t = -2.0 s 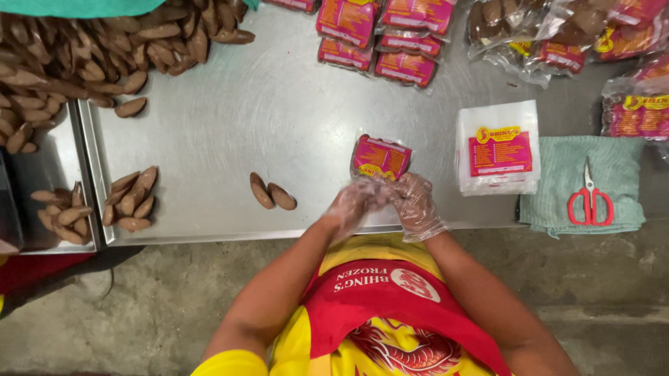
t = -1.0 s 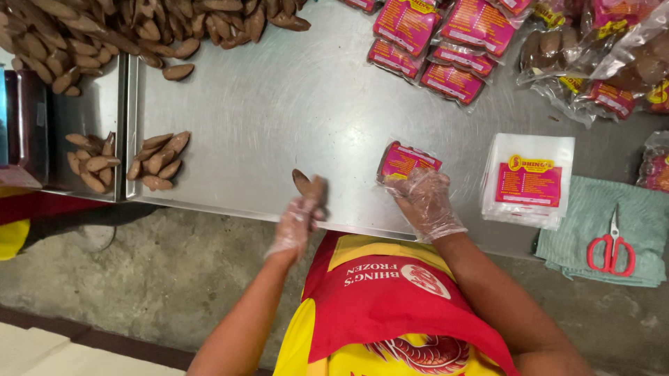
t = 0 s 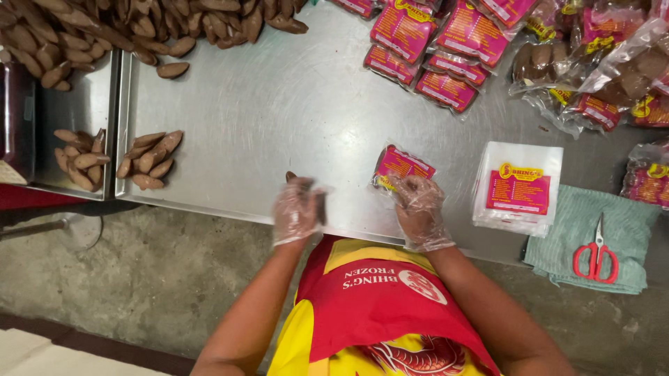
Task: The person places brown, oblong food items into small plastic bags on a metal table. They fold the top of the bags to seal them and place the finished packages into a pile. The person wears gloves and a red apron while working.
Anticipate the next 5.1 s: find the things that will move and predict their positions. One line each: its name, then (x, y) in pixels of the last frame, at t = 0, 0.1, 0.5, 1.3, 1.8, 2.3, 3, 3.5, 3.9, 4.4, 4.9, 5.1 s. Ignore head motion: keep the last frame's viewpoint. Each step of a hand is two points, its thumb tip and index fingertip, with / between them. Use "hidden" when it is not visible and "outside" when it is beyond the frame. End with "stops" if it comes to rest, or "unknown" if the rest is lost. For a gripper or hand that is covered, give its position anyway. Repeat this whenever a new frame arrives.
filled pink-label plastic bag: (403, 170) (406, 174) (409, 179) (414, 174) (422, 177) (429, 183) (432, 211) (435, 208) (448, 219) (417, 229) (384, 185) (378, 187)
brown oblong food piece: (293, 179) (301, 190) (341, 210) hidden hidden hidden hidden hidden hidden hidden hidden hidden
left hand: (324, 191)/(314, 182) (309, 201)/(292, 180) (325, 216)/(328, 209) (385, 203)/(368, 183) (383, 204)/(407, 179) (392, 205)/(418, 179) (419, 198)/(432, 199) (433, 206)/(422, 201) (423, 219)/(418, 215) (426, 227)/(440, 221) (376, 139)/(385, 162) (368, 163)/(378, 165)
right hand: (398, 199)/(390, 175) (408, 204)/(401, 178) (407, 217)/(409, 199) (409, 210)/(424, 186) (423, 220)/(440, 183) (422, 224)/(443, 192) (453, 216)/(451, 192) (486, 203)/(501, 186) (485, 219)/(457, 192) (438, 204)/(403, 207) (393, 165)/(397, 165) (398, 162)/(394, 163)

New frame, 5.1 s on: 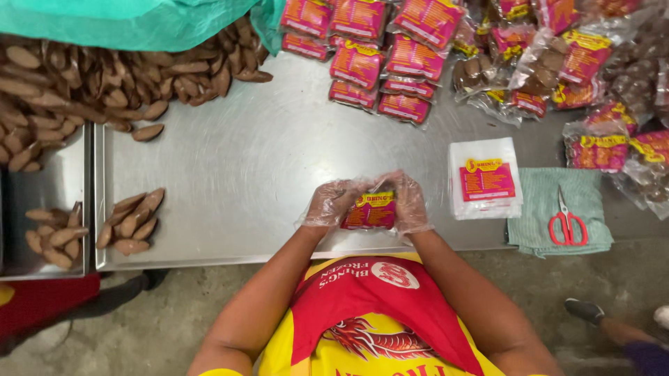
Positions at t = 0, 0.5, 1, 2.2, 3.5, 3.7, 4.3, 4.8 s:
filled pink-label plastic bag: (370, 209) (366, 206) (367, 215) (359, 204) (366, 189) (368, 188) (363, 20) (382, 25)
left hand: (358, 187)/(367, 188) (339, 190)/(338, 167) (350, 216)/(340, 203) (348, 222)/(349, 219) (364, 200)/(360, 174) (364, 182)/(359, 168) (341, 17)/outside (313, 159)/(318, 148)
right hand: (385, 182)/(381, 184) (397, 174)/(382, 181) (392, 183)/(374, 192) (368, 222)/(370, 223) (370, 206)/(369, 188) (373, 196)/(374, 172) (400, 223)/(401, 208) (468, 200)/(479, 189)

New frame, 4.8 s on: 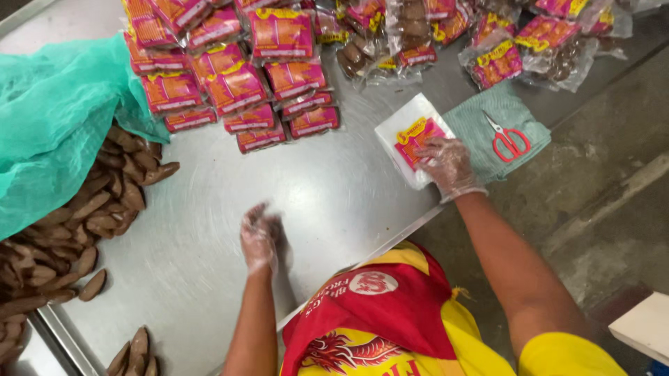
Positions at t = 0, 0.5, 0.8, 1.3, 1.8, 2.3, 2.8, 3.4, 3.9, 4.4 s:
pink-label plastic bag: (418, 140) (436, 132) (442, 129) (444, 134) (412, 151) (399, 174) (402, 180) (402, 183) (397, 185) (395, 175)
left hand: (265, 218)/(263, 205) (318, 201)/(313, 190) (368, 158)/(367, 143) (414, 135)/(413, 133) (394, 160)/(393, 159) (373, 184)/(378, 184) (367, 185)/(372, 184) (374, 189)/(381, 191) (372, 189)/(377, 192) (361, 186)/(368, 186)
right hand: (417, 167)/(420, 153) (436, 162)/(436, 156) (442, 152)/(448, 148) (435, 165)/(440, 153) (444, 157)/(406, 155) (437, 170)/(420, 167) (430, 184)/(416, 177) (425, 185)/(413, 177) stops

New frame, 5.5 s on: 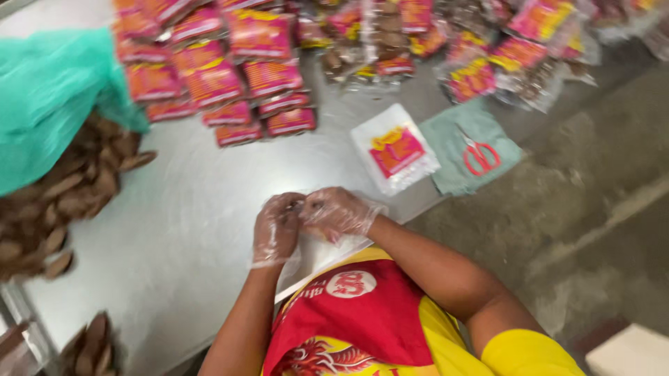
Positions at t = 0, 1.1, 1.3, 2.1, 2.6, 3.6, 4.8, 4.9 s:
pink-label plastic bag: (319, 221) (269, 200) (267, 217) (278, 236) (281, 208) (291, 198) (290, 201) (287, 203)
bunch of brown oblong food pieces: hidden (161, 307) (161, 307) (156, 293) (210, 274) (218, 263) stops
left hand: (294, 212)/(302, 199) (260, 226)/(255, 219) (266, 259)/(248, 236) (167, 276)/(149, 278) (190, 274)/(184, 262) (262, 247)/(269, 253) (293, 237)/(286, 234) (276, 255)/(274, 251)
right hand: (306, 219)/(309, 213) (296, 209)/(281, 214) (286, 221)/(273, 225) (289, 234)/(285, 227) (301, 218)/(279, 219) (297, 220)/(288, 216) (303, 218)/(279, 226) (305, 215)/(275, 223)

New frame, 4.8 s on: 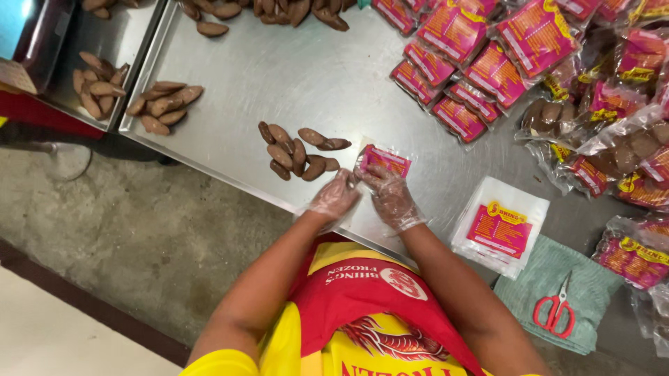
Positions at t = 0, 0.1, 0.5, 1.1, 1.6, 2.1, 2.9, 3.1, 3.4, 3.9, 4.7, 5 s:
pink-label plastic bag: (383, 165) (380, 164) (377, 167) (379, 162) (381, 159) (377, 157) (377, 159) (374, 159) (373, 156) (370, 169) (364, 162) (374, 158)
brown oblong food piece: hidden hidden (272, 154) (359, 190) (368, 177) hidden hidden hidden hidden hidden hidden hidden
brown oblong food piece: (280, 136) (280, 136) (280, 136) (280, 136) (280, 136) (278, 122) (363, 194) (366, 189) hidden hidden hidden hidden
brown oblong food piece: (336, 144) (336, 144) (336, 144) (336, 144) (336, 144) (336, 144) (336, 144) (336, 144) (336, 144) (336, 144) (353, 192) hidden
brown oblong food piece: (311, 137) (311, 137) (311, 137) (311, 137) (311, 137) (311, 137) (311, 137) (311, 137) (311, 137) (312, 135) (340, 134) (340, 134)
left hand: (353, 189)/(350, 181) (331, 188)/(332, 182) (301, 162)/(296, 159) (359, 206)/(349, 196) (368, 184)/(364, 179) (259, 125)/(265, 114) (351, 205)/(359, 187) (360, 198)/(364, 196) (374, 183)/(379, 181) (311, 168)/(315, 128) (343, 206)/(339, 198) (362, 194)/(360, 194)
right hand: (376, 186)/(356, 171) (380, 186)/(357, 167) (371, 188)/(367, 167) (379, 182)/(368, 159) (368, 182)/(365, 175) (385, 183)/(367, 155) (386, 185)/(377, 157) (384, 195)/(369, 169) (381, 198)/(365, 176) (390, 176)/(380, 171) (375, 155)/(364, 154) (349, 171)/(332, 165)

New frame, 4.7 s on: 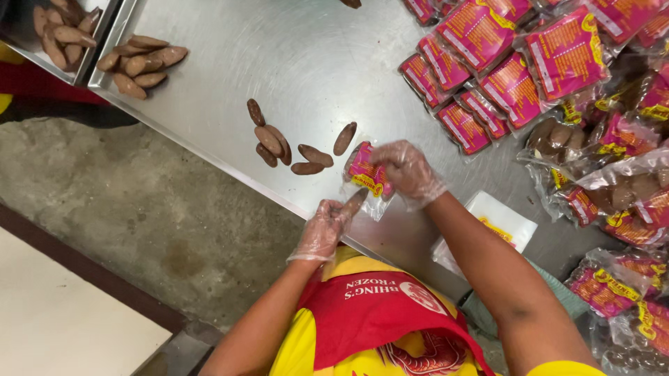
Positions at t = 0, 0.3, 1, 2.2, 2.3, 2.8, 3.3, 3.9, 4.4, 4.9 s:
pink-label plastic bag: (370, 173) (379, 169) (373, 182) (383, 172) (383, 172) (384, 176) (385, 170) (388, 168) (386, 173) (382, 170)
brown oblong food piece: (307, 168) (307, 168) (312, 186) hidden hidden hidden hidden hidden hidden hidden
brown oblong food piece: (267, 155) (267, 155) (267, 155) (267, 155) (267, 155) (275, 169) (345, 225) hidden hidden hidden
dark brown oblong food piece: (256, 112) (256, 112) (256, 112) (256, 112) (256, 112) (256, 112) (256, 112) (256, 112) (269, 120) (329, 196)
left hand: (342, 216)/(338, 206) (362, 202)/(359, 201) (321, 192)/(326, 190) (343, 198)/(349, 191) (312, 187)/(315, 184) (290, 181)/(284, 167) (337, 224)/(333, 221) (359, 193)/(363, 182) (287, 132)/(263, 113) (320, 193)/(321, 189)
right hand: (382, 168)/(371, 166) (353, 181)/(336, 174) (364, 178)/(366, 153) (375, 202)/(372, 185) (372, 205)/(372, 183) (369, 201)/(366, 181) (366, 194)/(363, 179) (370, 194)/(362, 181) (388, 203)/(371, 174) (383, 206)/(385, 182)

